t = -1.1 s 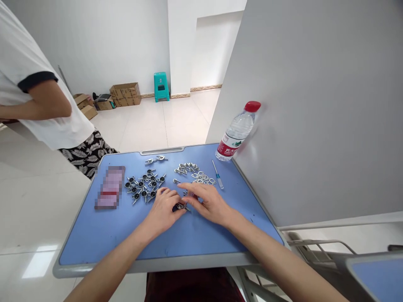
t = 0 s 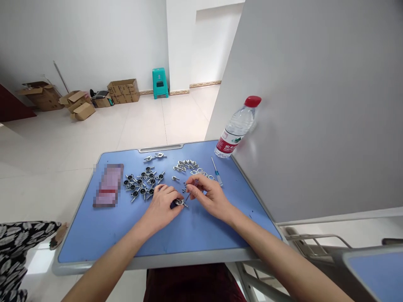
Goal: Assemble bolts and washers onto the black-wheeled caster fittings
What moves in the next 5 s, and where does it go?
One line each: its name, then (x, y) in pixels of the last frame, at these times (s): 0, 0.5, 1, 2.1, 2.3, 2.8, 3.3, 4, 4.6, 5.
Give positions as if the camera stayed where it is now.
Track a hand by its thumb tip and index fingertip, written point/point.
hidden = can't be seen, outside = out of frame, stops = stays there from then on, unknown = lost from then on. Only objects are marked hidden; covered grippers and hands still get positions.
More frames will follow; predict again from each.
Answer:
right hand: (188, 186)/(188, 188) (187, 191)/(187, 194) (185, 192)/(185, 196) (187, 189)/(178, 183) (184, 189)/(178, 180) (185, 188)/(181, 183) (183, 191)/(180, 191) (186, 193)/(182, 191) (183, 190)/(186, 190) (182, 192)/(185, 193)

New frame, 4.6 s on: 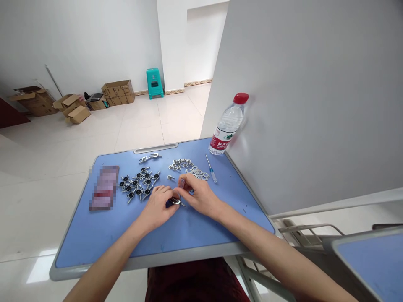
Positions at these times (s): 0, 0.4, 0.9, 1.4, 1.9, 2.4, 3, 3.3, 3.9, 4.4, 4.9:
right hand: (177, 189)/(180, 189) (176, 191)/(179, 192) (175, 190)/(176, 190) (174, 194)/(171, 190) (181, 188)/(174, 183) (178, 192)/(172, 190) (176, 197)/(164, 192) (176, 196)/(166, 194) (177, 195)/(163, 186) (184, 189)/(178, 186) (184, 191)/(176, 190)

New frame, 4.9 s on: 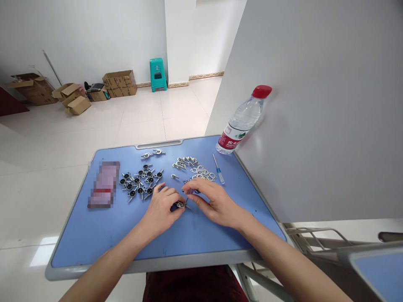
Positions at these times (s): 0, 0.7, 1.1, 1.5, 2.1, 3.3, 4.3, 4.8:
right hand: (191, 194)/(183, 194) (185, 193)/(181, 191) (190, 192)/(178, 184) (188, 192)/(184, 186) (186, 196)/(179, 185) (190, 194)/(177, 186) (191, 194)/(177, 186) (189, 195)/(184, 191)

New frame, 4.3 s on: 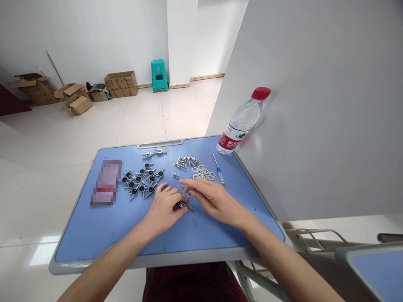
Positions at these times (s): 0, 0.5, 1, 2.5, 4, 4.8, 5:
right hand: (192, 191)/(178, 183) (190, 192)/(185, 188) (186, 195)/(188, 196) (187, 189)/(190, 192) (181, 194)/(169, 190) (181, 193)/(175, 193) (183, 196)/(172, 189)

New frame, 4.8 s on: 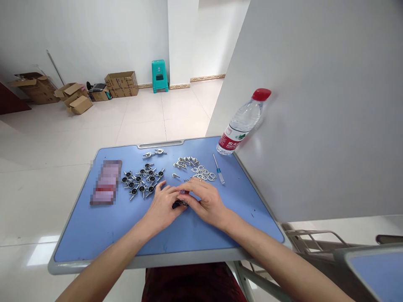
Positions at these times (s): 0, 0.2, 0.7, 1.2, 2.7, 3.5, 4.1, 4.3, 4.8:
small clear-handled screwdriver: (187, 194) (187, 194) (186, 193) hidden hidden (188, 195) (195, 188) stops
right hand: (181, 193)/(175, 193) (183, 196)/(172, 189) (181, 193)/(178, 195) (182, 197)/(170, 191) (183, 195)/(170, 190) (181, 195)/(177, 197) (192, 184)/(190, 181) (192, 185)/(189, 183) (191, 186)/(187, 185)

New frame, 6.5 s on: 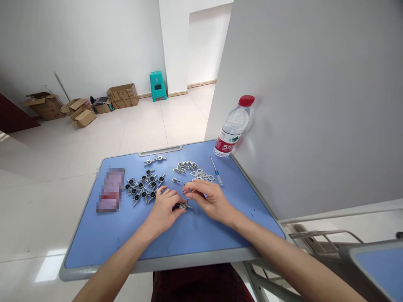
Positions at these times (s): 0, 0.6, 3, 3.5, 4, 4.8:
black-wheeled metal caster fitting: (181, 206) (179, 205) (134, 172) (135, 170) (148, 163) (148, 163)
small clear-handled screwdriver: (188, 197) hidden hidden hidden (221, 156) (199, 171)
black-wheeled metal caster fitting: (161, 179) (161, 179) (161, 179) (161, 179) (157, 179) (176, 204)
left hand: (184, 207)/(185, 207) (185, 207)/(184, 206) (139, 172)/(139, 170) (137, 171)/(138, 170) (159, 179)/(156, 173) (175, 208)/(183, 201)
right hand: (188, 192)/(183, 195) (184, 199)/(175, 200) unknown

